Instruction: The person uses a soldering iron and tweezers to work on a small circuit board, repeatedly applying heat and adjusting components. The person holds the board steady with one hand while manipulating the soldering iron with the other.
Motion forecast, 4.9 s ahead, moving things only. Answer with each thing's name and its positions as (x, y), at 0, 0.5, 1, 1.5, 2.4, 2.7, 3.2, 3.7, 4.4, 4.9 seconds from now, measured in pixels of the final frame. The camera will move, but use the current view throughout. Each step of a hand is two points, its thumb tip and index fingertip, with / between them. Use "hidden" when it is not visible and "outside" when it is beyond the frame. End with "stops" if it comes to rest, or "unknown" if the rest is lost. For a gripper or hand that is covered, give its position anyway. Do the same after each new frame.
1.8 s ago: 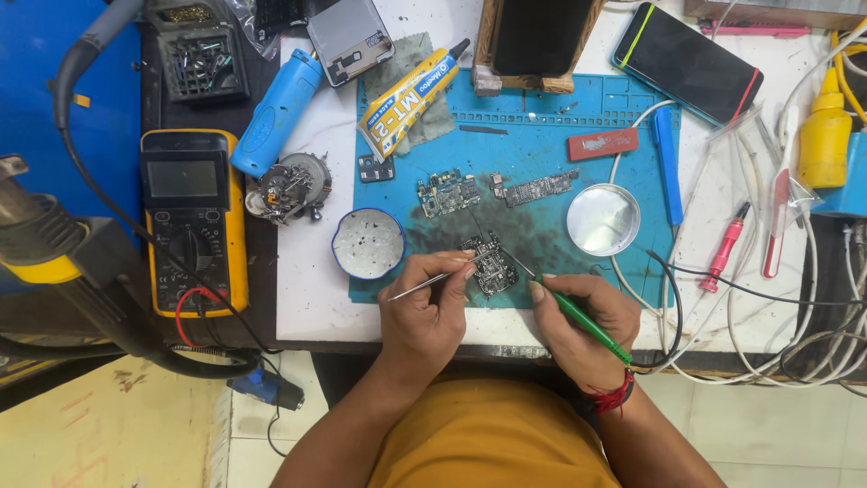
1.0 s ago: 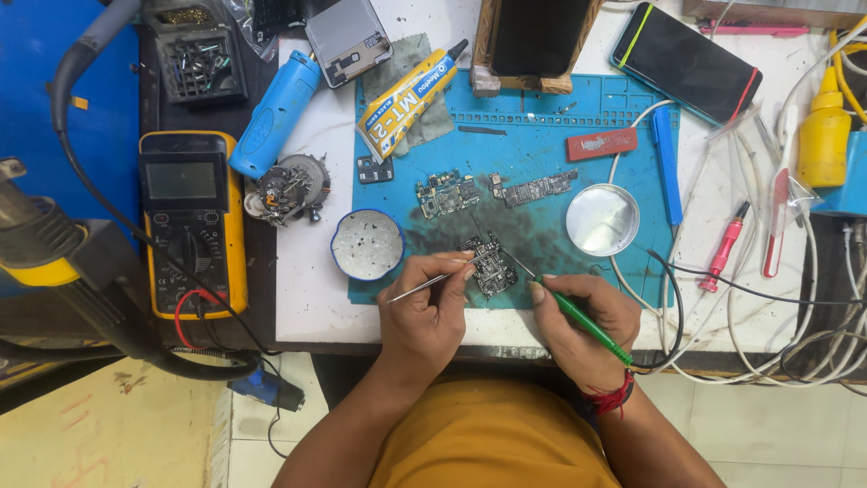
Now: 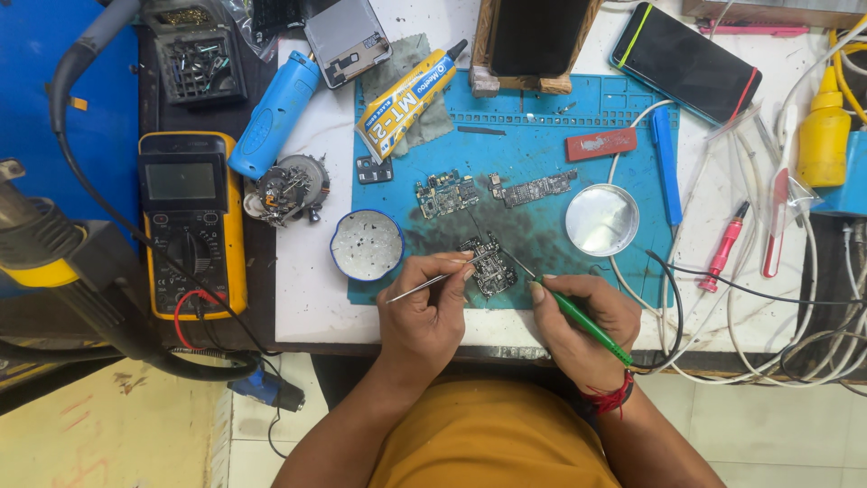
green soldering iron: (576, 314) (578, 316) (576, 318) (575, 317) (574, 317) (574, 316) (575, 317) (548, 317) (530, 304) (594, 324)
metal tweezers: (427, 283) (426, 283) (426, 283) (426, 283) (427, 284) (427, 284) (426, 283) (419, 279) (405, 280) (435, 283)
left hand: (468, 268)/(453, 265) (467, 268)/(453, 265) (468, 268)/(453, 265) (468, 269)/(454, 265) (467, 269)/(454, 267) (469, 269)/(455, 266) (467, 268)/(453, 265) (455, 273)/(439, 264) (444, 275)/(428, 261) (475, 275)/(464, 269)
right hand: (539, 290)/(551, 281) (543, 293)/(554, 283) (538, 296)/(548, 285) (539, 293)/(548, 284) (538, 294)/(550, 284) (539, 293)/(550, 285) (539, 294)/(550, 285) (517, 293)/(523, 262) (484, 298)/(512, 250) (559, 301)/(571, 291)

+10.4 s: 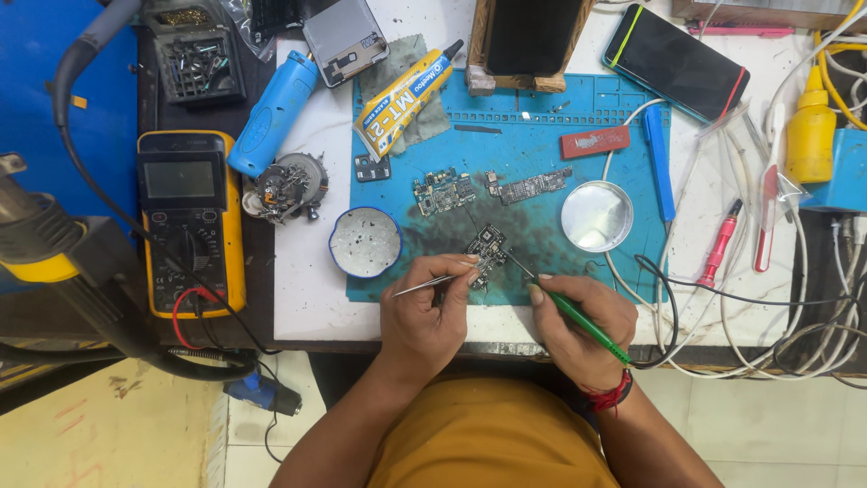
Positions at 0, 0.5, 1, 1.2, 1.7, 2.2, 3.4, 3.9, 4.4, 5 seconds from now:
green soldering iron: (572, 312) (575, 315) (547, 299) (539, 317) (555, 313) (589, 307) (576, 308) (576, 308) (572, 311) (563, 319)
right hand: (539, 291)/(547, 279) (541, 292)/(550, 281) (526, 288)/(530, 256) (513, 294)/(516, 267) (526, 300)/(536, 257) (546, 280)/(557, 275) (536, 280)/(550, 279) (536, 280)/(551, 280) (534, 282)/(548, 282) (526, 288)/(540, 288)

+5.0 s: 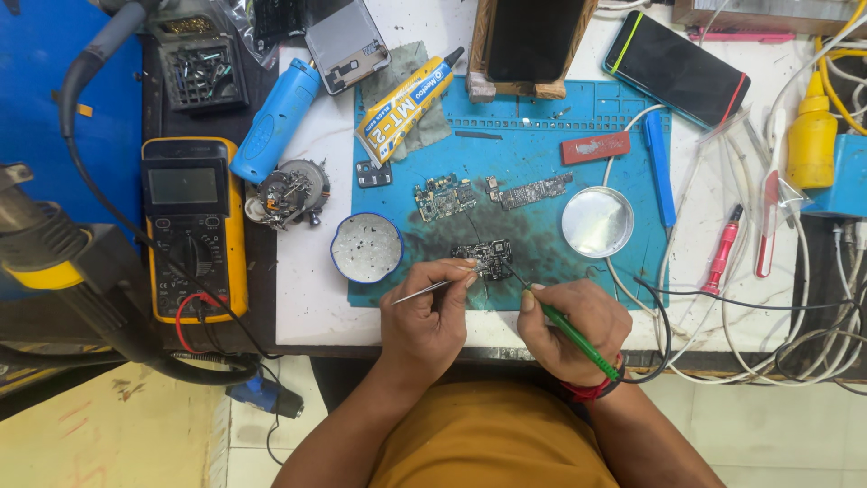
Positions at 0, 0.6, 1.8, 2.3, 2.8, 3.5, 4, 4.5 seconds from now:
green soldering iron: (564, 325) (538, 307) (564, 329) stops
metal tweezers: (429, 289) (422, 284) (413, 287) stops
small black circuit board: (484, 259) (485, 261) (493, 277) stops
left hand: (469, 276)/(458, 272) (460, 277)/(450, 270) (448, 278)/(435, 274) stops
right hand: (526, 294)/(541, 294) (523, 281)/(515, 260) (529, 298)/(540, 296) stops

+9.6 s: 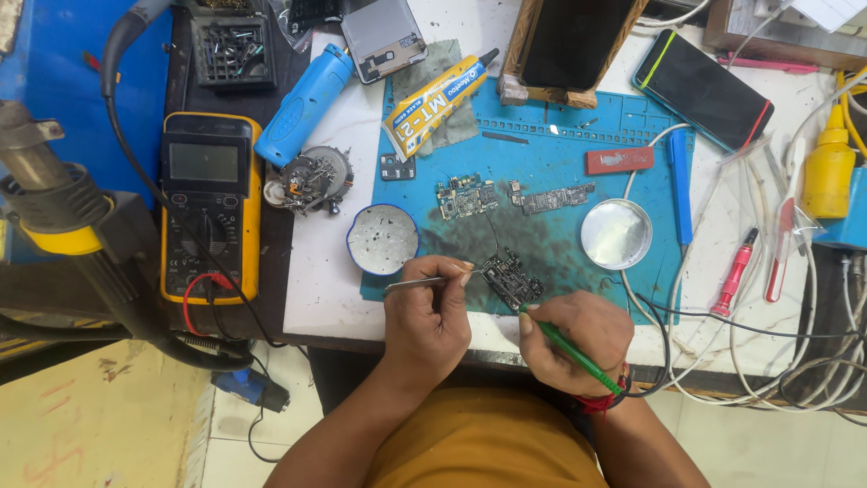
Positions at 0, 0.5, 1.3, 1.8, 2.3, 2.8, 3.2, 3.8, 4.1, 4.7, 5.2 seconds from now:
green soldering iron: (559, 339) (563, 339) (565, 340) (561, 344) (563, 344) (568, 342) (588, 341) (541, 307) (561, 319) (574, 315) (587, 356)
metal tweezers: (428, 282) (428, 282) (428, 282) (428, 282) (427, 282) (427, 282) (427, 280) (419, 286) (418, 292) (433, 339) (420, 299)
small black circuit board: (511, 279) (510, 279) (511, 278) (511, 279) (510, 279) (510, 279) (510, 279) (500, 289) (507, 290) (515, 273) (497, 261)
left hand: (463, 275)/(453, 268) (463, 274)/(453, 268) (463, 275)/(453, 269) (462, 274)/(452, 268) (462, 275)/(452, 268) (462, 275)/(452, 268) (461, 275)/(450, 270) (454, 281)/(443, 276) (453, 288)/(442, 277) (457, 330)/(452, 309) (459, 292)/(459, 282)
right hand: (526, 313)/(539, 313) (527, 311)/(541, 311) (529, 311)/(542, 311) (528, 313)/(541, 315) (530, 316)/(542, 316) (532, 311)/(545, 313) (550, 303)/(560, 287) (534, 318)/(516, 281) (524, 334)/(542, 281) (530, 314)/(559, 274) (556, 331)/(559, 311)

